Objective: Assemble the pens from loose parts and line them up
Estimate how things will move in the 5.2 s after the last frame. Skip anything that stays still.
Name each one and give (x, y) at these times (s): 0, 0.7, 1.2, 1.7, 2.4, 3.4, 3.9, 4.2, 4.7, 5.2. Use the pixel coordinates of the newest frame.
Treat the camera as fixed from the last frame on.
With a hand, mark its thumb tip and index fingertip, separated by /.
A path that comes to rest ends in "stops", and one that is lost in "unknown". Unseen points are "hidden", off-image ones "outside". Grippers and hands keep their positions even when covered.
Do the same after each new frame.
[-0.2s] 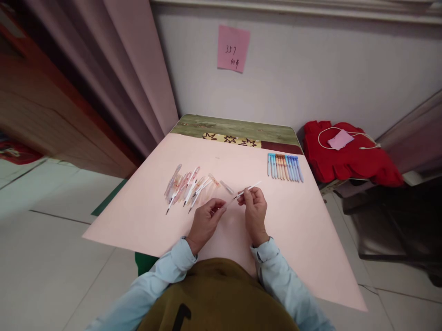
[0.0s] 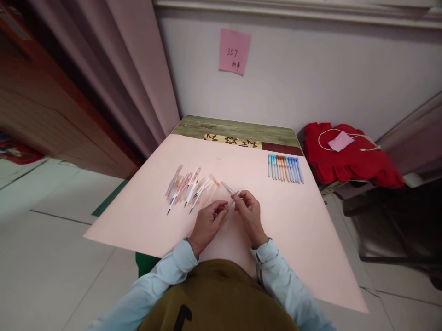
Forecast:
pale pink pen barrel: (228, 188) (228, 190) (238, 190) (239, 195) (237, 201) (222, 195) (219, 196) stops
white pen refill: (233, 200) (214, 197) (214, 203) (219, 203) (216, 206) hidden hidden hidden hidden hidden
translucent pen tip section: (226, 208) (218, 207) (212, 211) (208, 211) (203, 211) (241, 208) (235, 207) (231, 207) (233, 209) (230, 209)
left hand: (228, 211)/(230, 206) (218, 207)/(219, 202) (213, 212)/(218, 210) (210, 212)/(215, 209) (208, 214)/(212, 212) (216, 193)/(217, 190) (213, 192)/(215, 191) stops
right hand: (236, 196)/(236, 199) (231, 197)/(232, 194) (246, 192)/(246, 190) (250, 192)/(249, 192) (249, 196)/(248, 195) (234, 206)/(239, 203) (227, 205)/(233, 201) (230, 205)/(230, 210) (226, 209)/(231, 207) (229, 209)/(228, 216)

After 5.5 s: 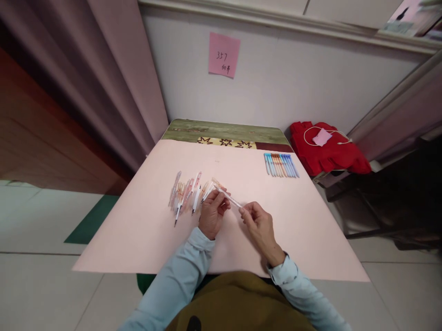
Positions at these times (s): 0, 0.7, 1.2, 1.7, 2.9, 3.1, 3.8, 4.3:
pale pink pen barrel: (229, 198) (229, 197) (230, 199) (231, 201) (270, 188) (289, 187) (260, 163) (256, 159)
left hand: (225, 194)/(225, 190) (226, 194)/(227, 190) (226, 194)/(229, 192) (231, 198)/(233, 198) (238, 209)/(246, 198) (239, 210)/(247, 206) (237, 210)/(245, 206) (236, 210)/(245, 207)
right hand: (242, 210)/(242, 214) (242, 211)/(242, 216) (240, 212)/(244, 216) (243, 211)/(240, 222) (270, 200)/(270, 203) (289, 199)/(289, 200) (263, 172)/(262, 174) (259, 167)/(261, 168)

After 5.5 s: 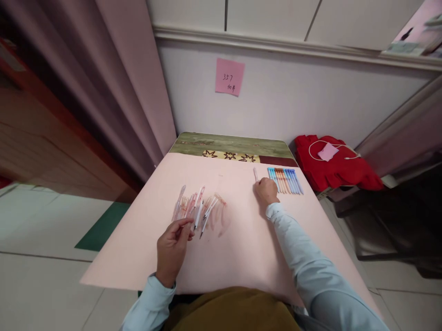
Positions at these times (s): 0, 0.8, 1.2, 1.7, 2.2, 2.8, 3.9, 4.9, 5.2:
pale pink pen barrel: (256, 176) (265, 178) stops
white pen refill: (207, 221) (207, 221) (207, 221) (207, 221) (211, 216) (216, 199) (218, 203) (233, 209) (242, 206)
translucent pink pen tip section: (224, 229) (224, 229) (224, 229) (224, 229) (225, 229) (245, 212) (244, 212) (238, 217) (242, 215)
left hand: (191, 224)/(193, 221) (193, 225)/(195, 222) (198, 222)/(198, 220) (202, 223)/(201, 223) (206, 229)/(203, 234) (228, 208)/(224, 208) (232, 206)/(228, 207) (235, 209)/(232, 208) (207, 200)/(206, 200)
right hand: (259, 183)/(262, 184) (264, 184)/(270, 186) (246, 212)/(244, 217) (245, 215)/(242, 219) (230, 230)/(223, 227) (249, 213)/(248, 209) (249, 214)/(250, 214) (241, 222)/(238, 218) (244, 219)/(242, 214)

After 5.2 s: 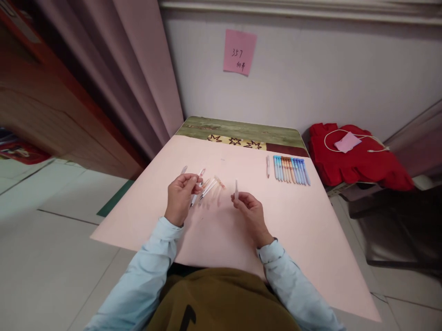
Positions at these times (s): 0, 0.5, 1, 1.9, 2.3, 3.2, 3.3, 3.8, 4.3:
peach patterned pen barrel: (220, 182) (220, 182) (220, 183) (218, 173) (215, 170) (229, 179) stops
translucent pink pen tip section: (236, 198) (240, 194) (238, 195) (237, 199) (243, 198) (251, 194) (251, 194) (248, 194) (245, 194)
left hand: (199, 177)/(199, 178) (207, 194)/(209, 195) (218, 176)/(214, 178) (216, 166)/(218, 173) (214, 166)/(211, 168) (233, 179)/(232, 179) stops
right hand: (235, 200)/(235, 196) (240, 197)/(238, 193) (240, 197)/(237, 195) (238, 200)/(235, 197) (241, 198)/(238, 197) (247, 193)/(251, 192) (247, 193)/(251, 192) (245, 193)/(247, 193) (246, 193)/(246, 194)

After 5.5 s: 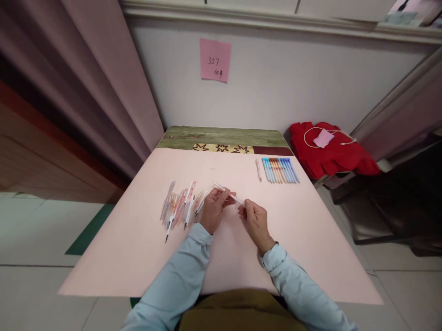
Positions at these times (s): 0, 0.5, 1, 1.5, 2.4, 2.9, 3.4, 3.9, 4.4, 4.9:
peach patterned pen barrel: (225, 191) (225, 192) (225, 193) (222, 190) (257, 168) (259, 171) stops
left hand: (228, 191)/(228, 192) (228, 191)/(228, 192) (230, 192)/(229, 193) (228, 191)/(227, 194) (235, 215)/(237, 212) (242, 229)/(247, 229) (227, 216)/(228, 214) (185, 203)/(185, 205) (171, 206)/(170, 209) (179, 213)/(176, 219)
right hand: (245, 202)/(241, 210) (240, 205)/(241, 206) (241, 205)/(239, 212) (237, 207)/(239, 206) (259, 179)/(259, 180) (255, 179)/(258, 182) (235, 203)/(236, 209) stops

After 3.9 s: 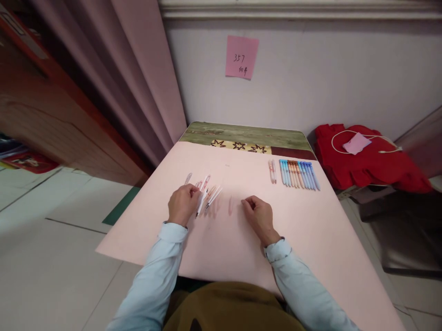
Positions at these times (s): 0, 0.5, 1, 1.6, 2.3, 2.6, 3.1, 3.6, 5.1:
clear pen tip section: hidden hidden hidden (235, 206) (249, 194) (249, 195) (238, 201) stops
white pen refill with dark tip: (215, 196) (215, 196) (215, 196) (215, 196) (216, 195) (219, 190) (227, 178) (231, 180) (229, 182)
left hand: (198, 193)/(198, 195) (186, 194)/(184, 197) (192, 202)/(188, 207) (234, 211)/(232, 214) (209, 202)/(210, 205) (212, 197)/(213, 201) (233, 186)/(230, 186) (236, 187)/(233, 189) (236, 189)/(231, 190)
right hand: (244, 201)/(245, 206) (245, 202)/(244, 206) (245, 201)/(245, 206) (239, 204)/(238, 205) (252, 193)/(250, 200) (249, 195)/(248, 197) (238, 206)/(237, 202) stops

